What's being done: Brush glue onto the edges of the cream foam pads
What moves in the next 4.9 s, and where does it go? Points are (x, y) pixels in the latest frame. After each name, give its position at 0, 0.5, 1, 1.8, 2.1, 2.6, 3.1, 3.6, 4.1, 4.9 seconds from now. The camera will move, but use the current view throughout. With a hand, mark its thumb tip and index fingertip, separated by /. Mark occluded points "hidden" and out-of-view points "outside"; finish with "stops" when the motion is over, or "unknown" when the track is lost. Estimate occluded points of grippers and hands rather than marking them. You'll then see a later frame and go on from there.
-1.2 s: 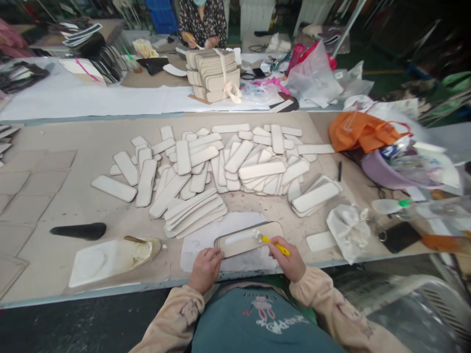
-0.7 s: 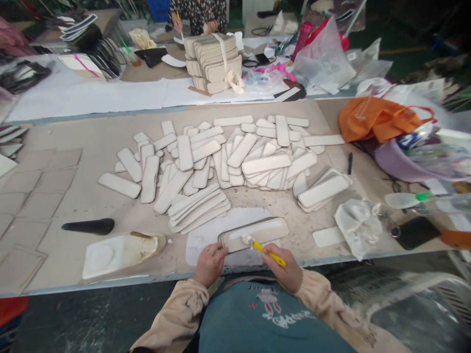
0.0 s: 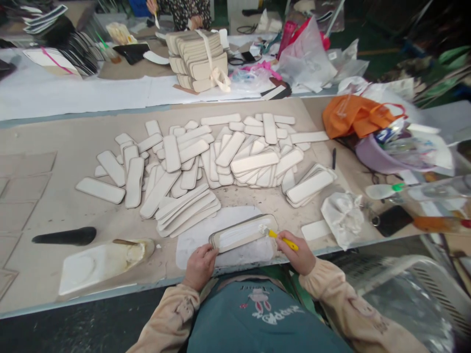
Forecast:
yellow-handled glue brush: (280, 238) (262, 250) (292, 238) (302, 229) (310, 221) (301, 228) (290, 222) (281, 217) (282, 217) (285, 213)
cream foam pad: (181, 200) (181, 200) (181, 200) (179, 201) (174, 185) (254, 261) (247, 239) (245, 233) stops
left hand: (214, 255)/(218, 251) (215, 255)/(219, 251) (215, 256)/(219, 252) (171, 206)/(172, 209) (168, 206)/(171, 205) (238, 268)/(235, 273) (226, 247)/(224, 250) (221, 234)/(219, 237) (218, 240)/(214, 232) (218, 240)/(216, 235)
right hand: (278, 241)/(278, 244) (263, 253)/(263, 258) (292, 241)/(291, 245) (298, 234)/(298, 231) (308, 229)/(306, 221) (288, 237)/(299, 234) (279, 228)/(284, 228) (272, 224)/(276, 224) (271, 222)/(276, 221) (271, 222)/(278, 219)

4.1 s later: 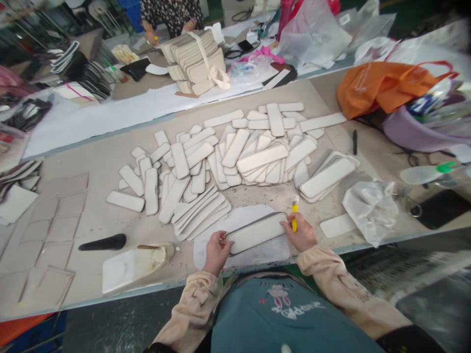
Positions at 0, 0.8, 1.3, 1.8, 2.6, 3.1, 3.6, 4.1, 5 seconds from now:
yellow-handled glue brush: (294, 215) (297, 210) (296, 211) (339, 178) (431, 112) (399, 128) (383, 139) (367, 146) (377, 152)
dark-edged cream foam pad: (255, 231) (255, 232) (254, 231) (272, 239) (304, 264) (304, 255) (308, 249) (311, 244) (313, 249)
cream foam pad: (256, 233) (256, 234) (256, 235) (271, 238) (291, 254) (303, 249) (308, 245) (310, 244) (313, 249)
left hand: (230, 242)/(226, 234) (230, 242)/(228, 237) (230, 245)/(227, 241) (239, 268)/(246, 248) (255, 264)/(326, 293) (271, 257)/(318, 272) (297, 281)/(307, 260) (308, 285)/(309, 261) (313, 283)/(310, 259)
right hand: (283, 221)/(288, 220) (283, 221)/(290, 217) (283, 222)/(289, 218) (316, 198)/(333, 182) (413, 170)/(398, 123) (384, 170)/(383, 129) (366, 173)/(370, 143) (349, 174)/(357, 148) (356, 184)/(364, 154)

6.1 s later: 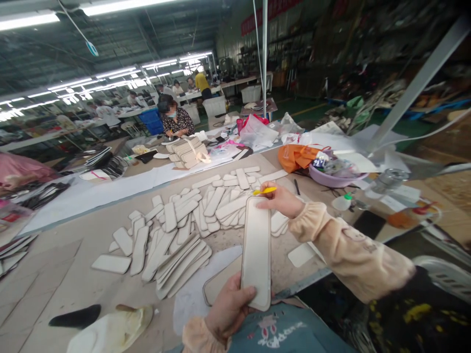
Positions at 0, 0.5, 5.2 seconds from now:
cream foam pad: (257, 253) (261, 248) (133, 254)
left hand: (257, 290)/(262, 275) (259, 277)/(266, 271) (199, 290)/(201, 286)

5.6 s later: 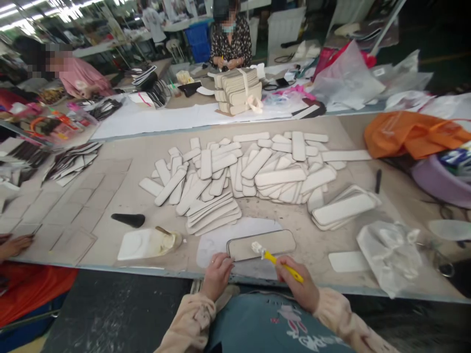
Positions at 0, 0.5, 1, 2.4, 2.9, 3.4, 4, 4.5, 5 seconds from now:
yellow-handled glue brush: (277, 263) (249, 259) (267, 251) (281, 255) (270, 262) (264, 256) (304, 258) (303, 263) (307, 264)
left hand: (230, 266)/(234, 260) (231, 261)/(237, 258) (230, 260)/(237, 258) (229, 260)/(235, 259) (229, 260)/(234, 259) (229, 261)/(234, 258) (230, 261)/(233, 258) (230, 263)/(233, 264) (198, 213)/(199, 211)
right hand: (280, 267)/(279, 275) (249, 262)/(249, 268) (266, 251)/(266, 258) (279, 256)/(280, 263) (269, 265)/(267, 271) (259, 258)/(259, 265) (301, 257)/(299, 264) (301, 268)/(299, 270) unknown

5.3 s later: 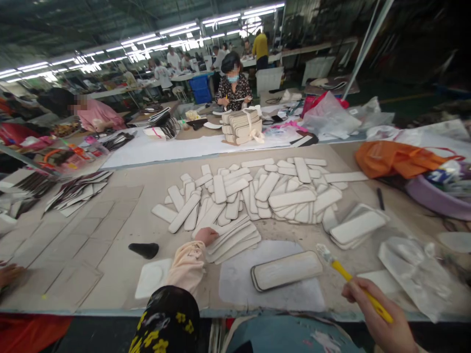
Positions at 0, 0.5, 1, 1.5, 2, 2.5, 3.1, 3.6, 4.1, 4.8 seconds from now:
yellow-handled glue brush: (353, 283) (339, 278) (347, 274) (354, 271) (360, 265) (350, 265) (327, 256) (327, 254) (328, 253) (327, 250)
cream foam pad: (228, 229) (228, 229) (228, 231) (228, 218) (322, 311) (307, 293) (288, 268) stops
left hand: (218, 236)/(218, 237) (222, 236)/(219, 233) (223, 236)/(219, 234) (219, 228)/(220, 229) (306, 306)/(301, 314) (276, 299)/(272, 301) (261, 266)/(259, 269) (260, 269)/(256, 262) (264, 281)/(260, 265) (265, 290)/(267, 284)
right hand: (353, 290)/(349, 292) (337, 283)/(334, 285) unknown

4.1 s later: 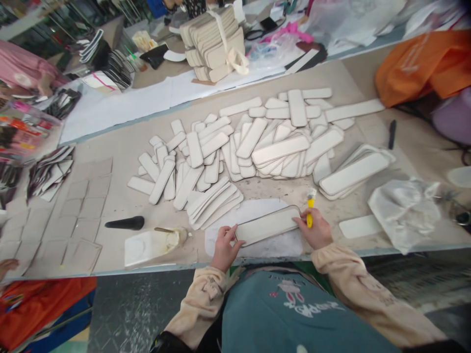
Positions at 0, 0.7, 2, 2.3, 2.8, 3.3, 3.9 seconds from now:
yellow-handled glue brush: (310, 208) (310, 204) (308, 204) (310, 204) (309, 203) (252, 225) (306, 202)
left hand: (242, 241)/(238, 227) (243, 248)/(246, 242) (239, 240)/(237, 230) (243, 249)/(245, 242) stops
right hand: (295, 217)/(303, 215) (296, 215)/(302, 212) (294, 214)/(302, 211) (294, 214)/(302, 211) (297, 213)/(302, 210) (259, 252)/(258, 244) (298, 213)/(302, 208)

